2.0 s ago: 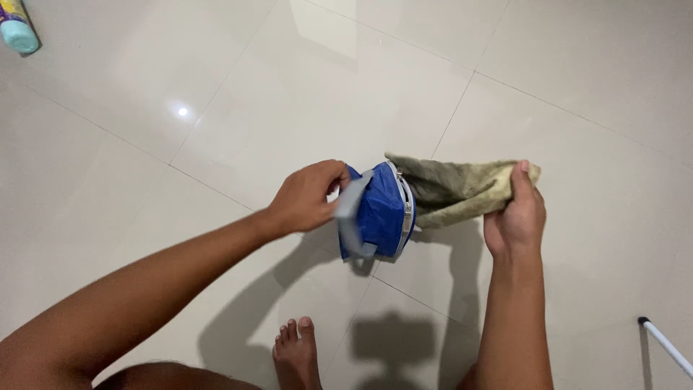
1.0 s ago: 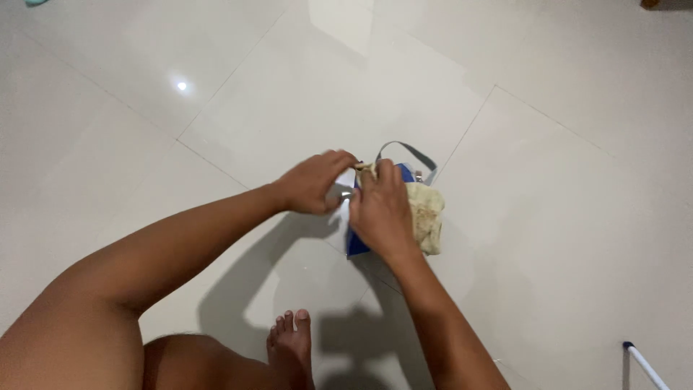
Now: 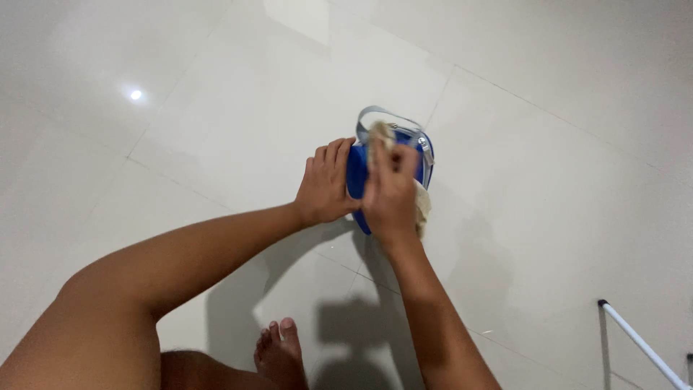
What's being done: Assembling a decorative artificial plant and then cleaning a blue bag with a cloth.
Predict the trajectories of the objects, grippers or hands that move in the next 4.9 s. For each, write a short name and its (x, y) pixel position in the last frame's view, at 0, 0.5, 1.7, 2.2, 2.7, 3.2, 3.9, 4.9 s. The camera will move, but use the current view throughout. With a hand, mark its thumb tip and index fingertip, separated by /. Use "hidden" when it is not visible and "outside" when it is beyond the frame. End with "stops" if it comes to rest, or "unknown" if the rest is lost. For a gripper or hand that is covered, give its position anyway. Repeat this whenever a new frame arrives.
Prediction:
blue zippered bag with gray handles: (390, 173) (395, 175) (388, 166) (391, 175) (369, 169) (345, 141) (338, 145) (336, 148)
stained beige cloth: (398, 179) (393, 188) (366, 166) (389, 192) (373, 235) (349, 205) (331, 200) (350, 218)
left hand: (371, 208)/(351, 141) (376, 215)/(358, 153) (362, 201)/(350, 146) (365, 200)/(361, 138) (347, 160)/(359, 130) (318, 149)/(319, 116) (305, 147)/(306, 106) (295, 149)/(315, 132)
right hand: (375, 175)/(373, 137) (385, 203)/(389, 175) (358, 191)/(365, 158) (375, 213)/(382, 182) (348, 232)/(351, 208) (324, 197)/(335, 167) (325, 195)/(325, 177) (383, 196)/(393, 190)

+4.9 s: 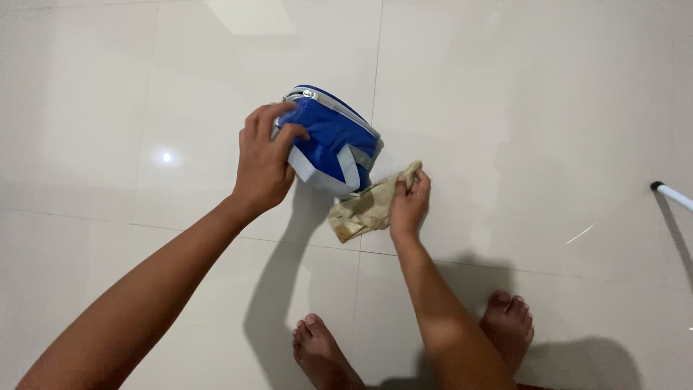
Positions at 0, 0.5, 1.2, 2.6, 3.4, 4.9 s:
blue zippered bag with gray handles: (329, 141) (352, 131) (371, 120) (382, 137) (375, 141) (368, 148)
stained beige cloth: (370, 206) (385, 200) (423, 183) (387, 153) (378, 152) (389, 107)
left hand: (286, 151)/(301, 129) (292, 171)/(308, 160) (362, 134)/(347, 167) (354, 160)/(352, 154) (343, 143)/(342, 148) (337, 132)/(334, 148)
right hand: (401, 178)/(413, 168) (434, 155)/(437, 163) (465, 150)/(446, 151) (341, 174)/(342, 133) (363, 176)/(365, 146) (366, 141)/(378, 120)

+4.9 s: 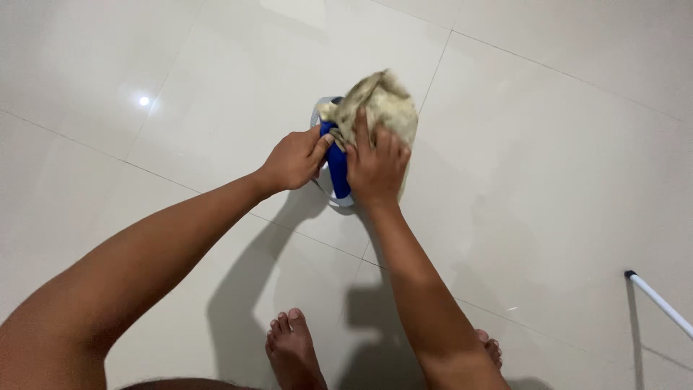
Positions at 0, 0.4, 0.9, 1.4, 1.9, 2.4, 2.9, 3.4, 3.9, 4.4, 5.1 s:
blue zippered bag with gray handles: (357, 152) (358, 143) (346, 143) (349, 130) (351, 128) (337, 132) (339, 134) (346, 133) (333, 155) (331, 173) (326, 169)
stained beige cloth: (378, 117) (380, 198) (371, 121) (388, 169) (368, 195) (358, 94) (373, 202) (382, 160) (441, 182) (456, 177) (460, 185)
left hand: (331, 134)/(326, 151) (328, 134)/(325, 152) (332, 144)/(317, 153) (340, 148)/(315, 153) (334, 149)/(314, 152) (325, 148)/(312, 149) (324, 142)/(315, 156) (325, 127)/(314, 154) (299, 157)/(287, 152) (332, 151)/(293, 169) (329, 153)/(318, 137)
right hand: (356, 146)/(367, 128) (379, 211)/(382, 197) (362, 166)/(363, 152) (402, 173)/(398, 157) (363, 204)/(365, 192) (352, 145)/(360, 109) (396, 210)/(390, 197) (357, 199)/(362, 182) (473, 202)/(460, 205) (473, 197)/(460, 202) (464, 197)/(492, 157)

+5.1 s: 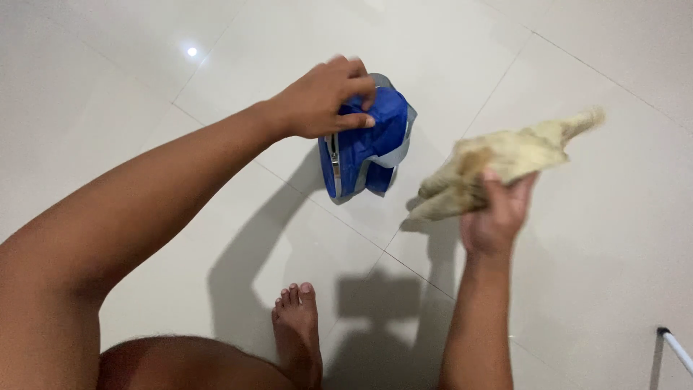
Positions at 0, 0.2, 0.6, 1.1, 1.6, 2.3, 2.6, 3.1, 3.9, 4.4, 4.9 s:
blue zippered bag with gray handles: (366, 139) (356, 137) (356, 123) (347, 108) (347, 119) (342, 120) (347, 120) (338, 124) (338, 134) (351, 138) (377, 136)
stained beige cloth: (498, 163) (442, 141) (348, 107) (343, 143) (344, 178) (357, 191) (355, 183) (359, 155) (362, 190) (361, 194) (378, 191)
left hand: (372, 122)/(361, 107) (346, 85)/(318, 89) (323, 102)/(324, 111) (313, 87)/(316, 108) (308, 95)/(305, 122) (304, 91)/(302, 120) (313, 101)/(306, 120) (304, 122)/(297, 125) (312, 158)/(310, 139) (327, 148)/(317, 129) (360, 143)/(363, 128)
right hand: (505, 172)/(532, 138) (426, 157)/(468, 127) (324, 154)/(328, 118) (339, 152)/(344, 124) (341, 188)/(341, 172) (342, 205)/(344, 198) (375, 175)/(372, 155) (327, 172)/(328, 145) (385, 194)/(369, 185) (360, 195)/(358, 187) (397, 159)/(393, 165)

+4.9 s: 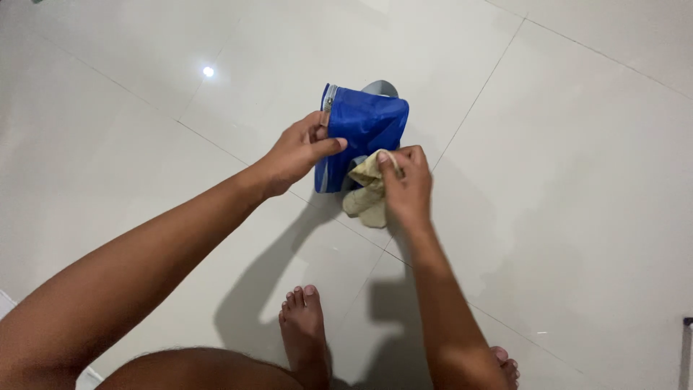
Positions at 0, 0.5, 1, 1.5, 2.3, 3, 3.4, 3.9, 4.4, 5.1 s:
blue zippered bag with gray handles: (358, 134) (358, 145) (358, 151) (366, 129) (345, 139) (339, 147) (327, 140) (328, 141) (326, 142) (327, 147)
stained beige cloth: (369, 187) (410, 164) (352, 141) (343, 139) (355, 149) (362, 176) (374, 163) (371, 205) (354, 181) (358, 202)
left hand: (342, 143)/(344, 128) (334, 130)/(334, 118) (320, 139)/(343, 129) (309, 145)/(349, 142) (272, 146)/(330, 139) (268, 146)/(323, 136) (260, 138)/(310, 125) (255, 132)/(306, 117) (304, 158)/(300, 131) (331, 179)/(318, 161)
right hand: (382, 154)/(380, 160) (467, 135)/(452, 116) (336, 149)/(345, 134) (335, 139)/(337, 133) (342, 168)/(349, 145) (350, 189)/(353, 171) (391, 131)/(392, 139) (392, 172)/(381, 177) (357, 191)/(353, 182) (356, 153)/(356, 157)

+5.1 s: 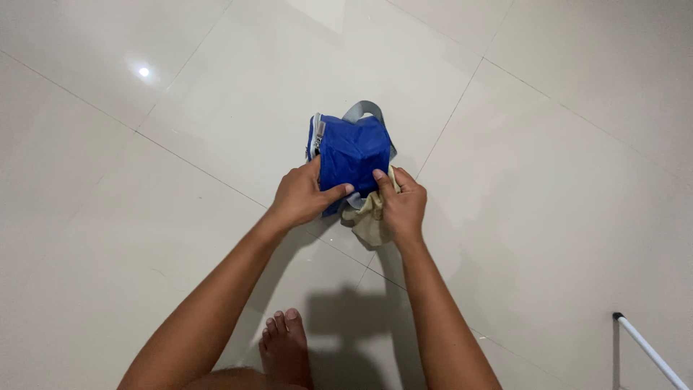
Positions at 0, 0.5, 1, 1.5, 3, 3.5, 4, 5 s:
blue zippered bag with gray handles: (351, 158) (348, 160) (345, 157) (343, 164) (316, 152) (321, 164) (318, 163) (308, 140)
stained beige cloth: (369, 217) (384, 168) (367, 207) (361, 219) (346, 172) (357, 198) (361, 214) (360, 248)
left hand: (350, 191)/(337, 169) (339, 166)/(345, 157) (332, 157)/(340, 151) (327, 154)/(336, 146) (289, 139)/(298, 145) (288, 139)/(296, 143) (283, 136)/(292, 141) (272, 120)/(262, 119)
right hand: (377, 170)/(375, 173) (370, 180)/(375, 166) (369, 212)/(377, 191) (359, 218)/(360, 201) (293, 180)/(299, 140) (324, 234)/(322, 202) (337, 247)/(325, 222) (372, 233)/(365, 232)

